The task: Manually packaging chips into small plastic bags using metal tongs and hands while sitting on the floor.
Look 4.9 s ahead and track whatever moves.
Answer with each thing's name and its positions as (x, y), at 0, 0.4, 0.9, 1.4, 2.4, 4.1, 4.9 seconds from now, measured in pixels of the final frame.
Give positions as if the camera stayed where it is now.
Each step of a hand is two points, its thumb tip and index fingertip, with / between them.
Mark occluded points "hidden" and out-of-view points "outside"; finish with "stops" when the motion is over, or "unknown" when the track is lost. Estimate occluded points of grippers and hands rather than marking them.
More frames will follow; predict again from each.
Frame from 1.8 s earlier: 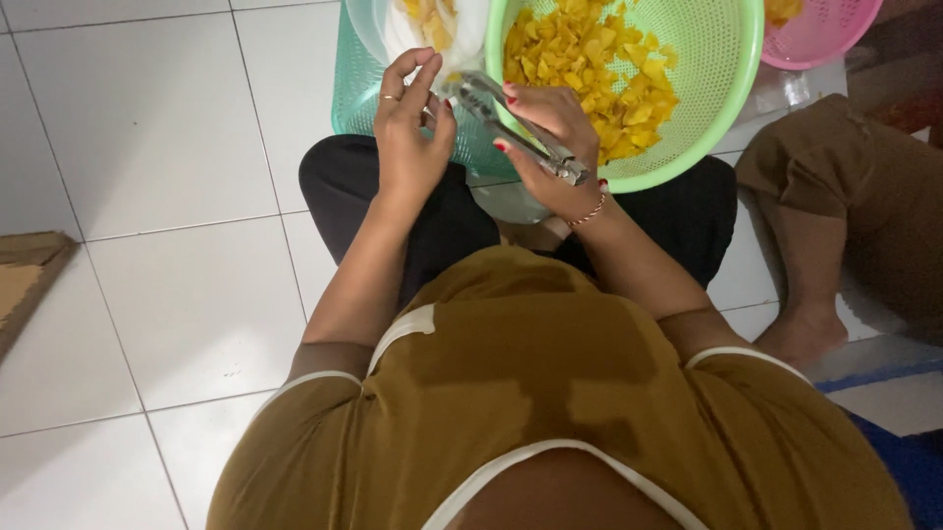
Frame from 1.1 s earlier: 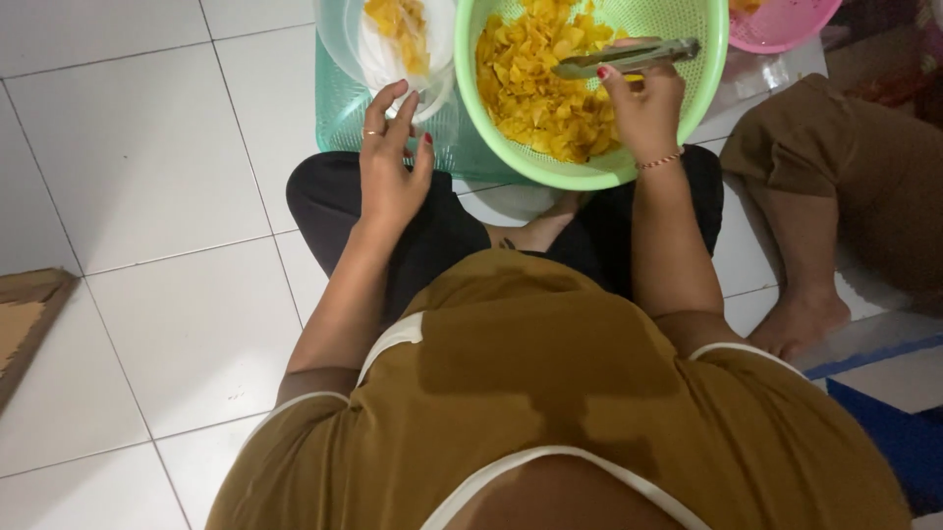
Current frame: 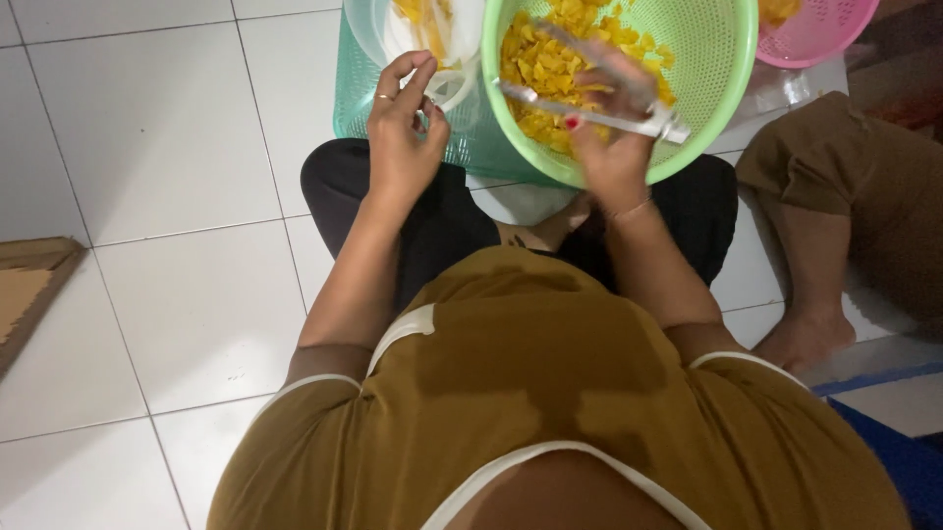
metal tongs: (604, 97) (632, 67) (657, 66) (554, 105) (512, 70) hidden (654, 120)
small clear plastic bag for chips: (424, 24) (424, 24) (424, 24) (424, 24) (432, 23) hidden outside
left hand: (431, 110)/(434, 61) (432, 126)/(431, 81) (424, 119)/(429, 74) (431, 102)/(431, 48) (421, 95)/(413, 37) (453, 143)/(466, 116) (499, 139)/(521, 134)
right hand: (563, 115)/(606, 53) (604, 88)/(622, 50) (635, 74)/(648, 44) (531, 118)/(548, 82) (477, 74)/(489, 50) unknown

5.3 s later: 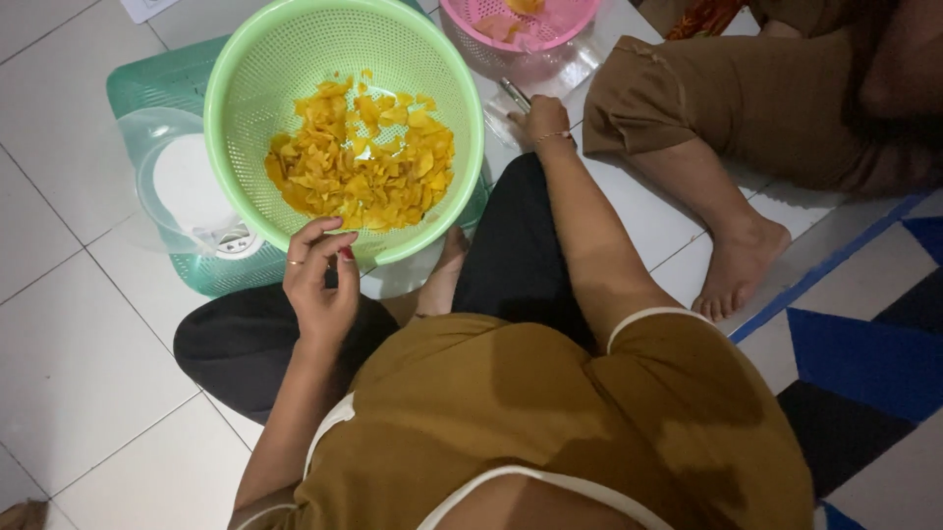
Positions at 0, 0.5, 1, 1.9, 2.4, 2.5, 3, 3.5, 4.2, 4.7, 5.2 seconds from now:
metal tongs: (519, 99) (595, 92) (621, 116) (564, 111) (544, 109) (541, 89) (592, 58) (459, 240) (432, 292) (472, 240) (418, 318)
small clear plastic bag for chips: hidden hidden (595, 93) (575, 75) (654, 69) (603, 49) (436, 187) (428, 267) (406, 294) (331, 202) (266, 285)
left hand: (343, 247)/(354, 235) (497, 240)/(518, 225) (597, 115)/(601, 127) (583, 93)/(593, 86) (613, 152)/(618, 105) (593, 125)/(589, 50) (418, 243)/(430, 186) (413, 305)/(420, 272) (414, 304)/(392, 302) (354, 323)/(354, 296) (346, 304)/(259, 224)
right hand: (518, 118)/(532, 113) (578, 108)/(583, 115) (615, 128)/(624, 113) (570, 92)/(557, 68) (559, 101)/(552, 73) (560, 106)/(554, 77) (580, 89)/(582, 85) (455, 263)/(461, 256) (432, 314)/(433, 306) (426, 254)/(398, 228) (417, 330)/(365, 296)

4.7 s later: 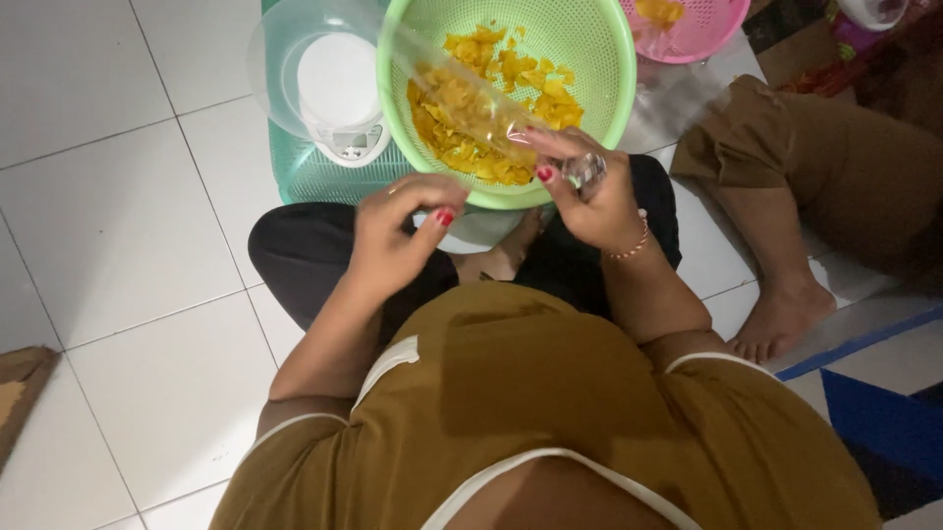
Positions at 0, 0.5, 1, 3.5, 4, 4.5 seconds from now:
metal tongs: (581, 172) (494, 238) (529, 211) hidden hidden hidden
small clear plastic bag for chips: (464, 96) (370, 158) (350, 170) (356, 174) (390, 157) (381, 120)
left hand: (451, 214)/(451, 193) (433, 203)/(389, 95) (447, 194)/(445, 109) (357, 163)/(346, 123) (393, 145)/(404, 121) (356, 117)/(368, 85)
right hand: (532, 174)/(516, 141) (485, 251)/(456, 199) (549, 205)/(471, 171) unknown

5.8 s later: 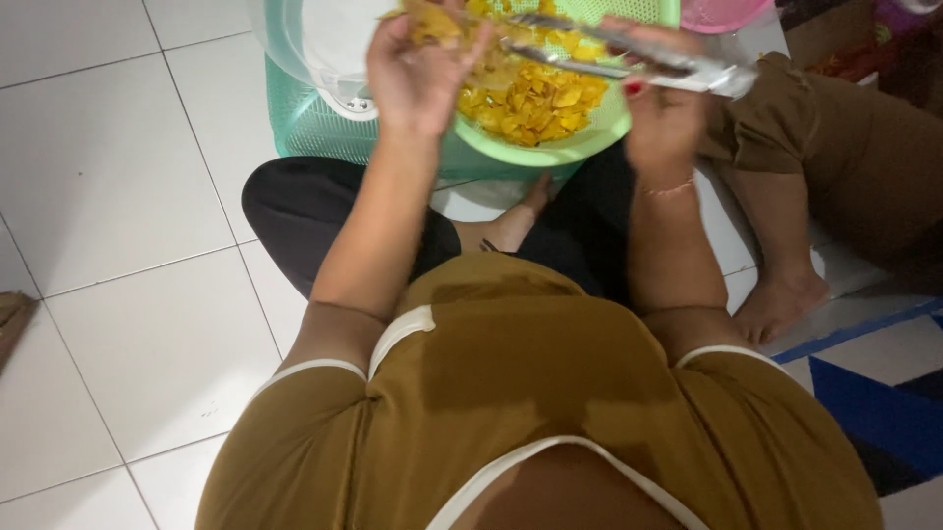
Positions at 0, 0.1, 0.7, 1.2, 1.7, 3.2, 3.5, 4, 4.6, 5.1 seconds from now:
metal tongs: (626, 53) (644, 31) (544, 18) (664, 35) (619, 69) (620, 61) (625, 53) (598, 37) (610, 56) (577, 77)
small clear plastic bag for chips: (449, 32) (417, 35) (404, 68) (457, 33) (483, 37) (490, 30) (443, 23) (409, 49) (450, 39) (450, 46)
left hand: (407, 24)/(413, 11) (373, 30)/(377, 15) (369, 62)/(376, 28) (418, 31)/(425, 12) (447, 24)/outside outside outside (355, 33)/(379, 4) (384, 27)/outside (425, 36)/(446, 3)
right hand: (624, 67)/(631, 43) (649, 43)/(642, 35) (581, 6)/outside (698, 49)/(682, 13) (622, 89)/(629, 48) (650, 62)/(653, 23) (671, 41)/(667, 20) (587, 44)/(589, 25) (633, 74)/(631, 33) (574, 97)/(587, 59)

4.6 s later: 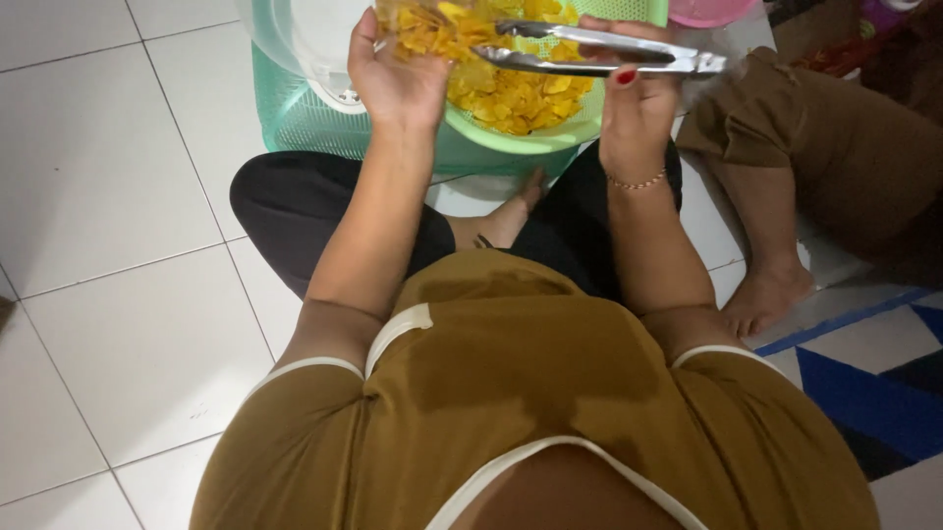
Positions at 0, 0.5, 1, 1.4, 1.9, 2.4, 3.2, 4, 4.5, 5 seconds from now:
metal tongs: (601, 50) (568, 71) (624, 63) (582, 75) (584, 49) (597, 43) (571, 98) (563, 112) (608, 118) (479, 45)
small clear plastic bag for chips: (439, 32) (439, 40) (418, 34) (393, 67) (384, 74) (378, 72) (410, 57) (427, 43) (410, 76) (361, 105)
left hand: (371, 20)/outside (413, 29)/outside (395, 20)/outside (372, 57)/(382, 24) (363, 64)/(361, 34) (359, 65)/(358, 37) (382, 43)/(403, 11) (428, 58)/(446, 34) (344, 50)/(363, 21) (302, 78)/(306, 44)
right hand: (624, 69)/(622, 27) (565, 92)/(578, 53) (630, 91)/(640, 56) (574, 90)/(599, 43) (574, 61)/(584, 32) (589, 47)/(594, 28) (549, 125)/(568, 83) (547, 137)/(570, 101) (608, 143)/(626, 101) (494, 35)/outside

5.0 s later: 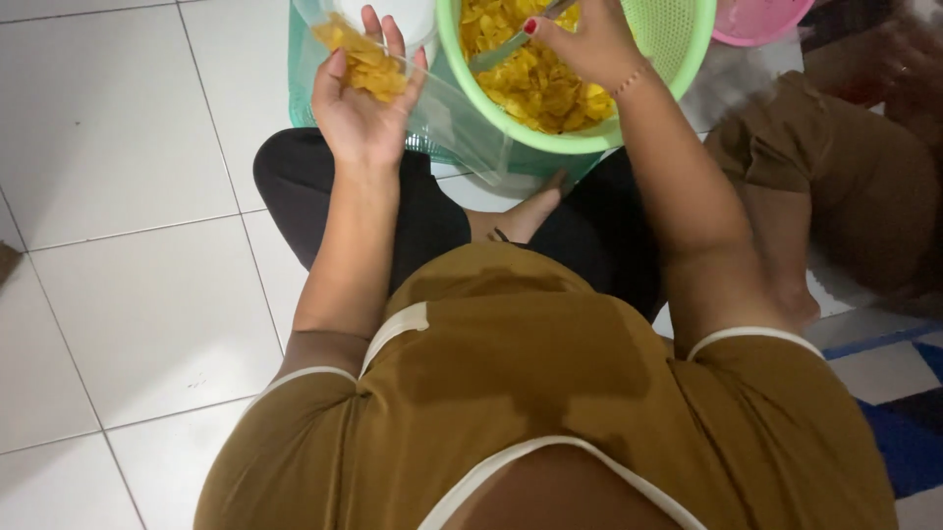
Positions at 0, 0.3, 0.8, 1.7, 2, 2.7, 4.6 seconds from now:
metal tongs: (519, 38) (537, 11) (581, 30) (665, 61) (594, 66) (611, 47) (517, 19)
small clear plastic bag for chips: (395, 88) (392, 81) (390, 74) (393, 57) (412, 61) (398, 59) (417, 69)
left hand: (339, 56)/(347, 21) (337, 58)/(344, 23) (323, 59)/(330, 26) (327, 53)/(341, 26) (343, 53)/(359, 20) (320, 58)/(334, 21) (335, 55)/(347, 17)
right hand: (535, 29)/outside outside (595, 24)/(606, 16) (693, 74)/(683, 34) (617, 90)/(621, 37) (598, 57)/(605, 35) outside

